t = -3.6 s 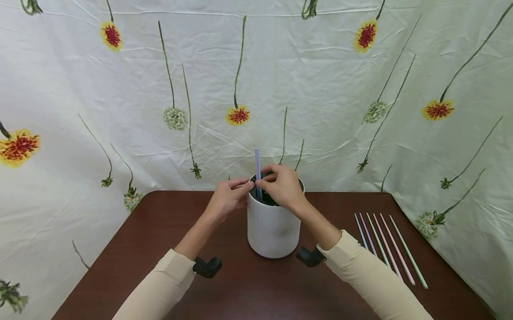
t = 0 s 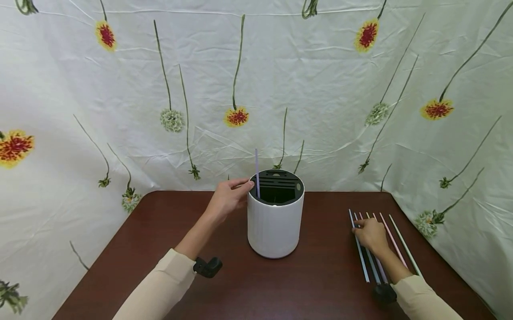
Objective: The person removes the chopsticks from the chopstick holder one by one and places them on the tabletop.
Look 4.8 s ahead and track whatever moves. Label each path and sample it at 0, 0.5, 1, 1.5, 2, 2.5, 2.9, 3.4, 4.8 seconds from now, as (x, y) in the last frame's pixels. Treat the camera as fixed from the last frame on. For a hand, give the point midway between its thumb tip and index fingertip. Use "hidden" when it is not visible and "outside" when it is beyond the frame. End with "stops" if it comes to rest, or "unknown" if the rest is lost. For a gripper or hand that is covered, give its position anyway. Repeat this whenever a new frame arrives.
purple chopstick: (257, 176) (257, 176) (257, 176) (258, 180) (265, 173) (308, 147) (348, 177) (346, 221) (345, 239)
right hand: (343, 224) (337, 197) (263, 177) (245, 185) (255, 172) (301, 139) (338, 161) (336, 199) (333, 222)

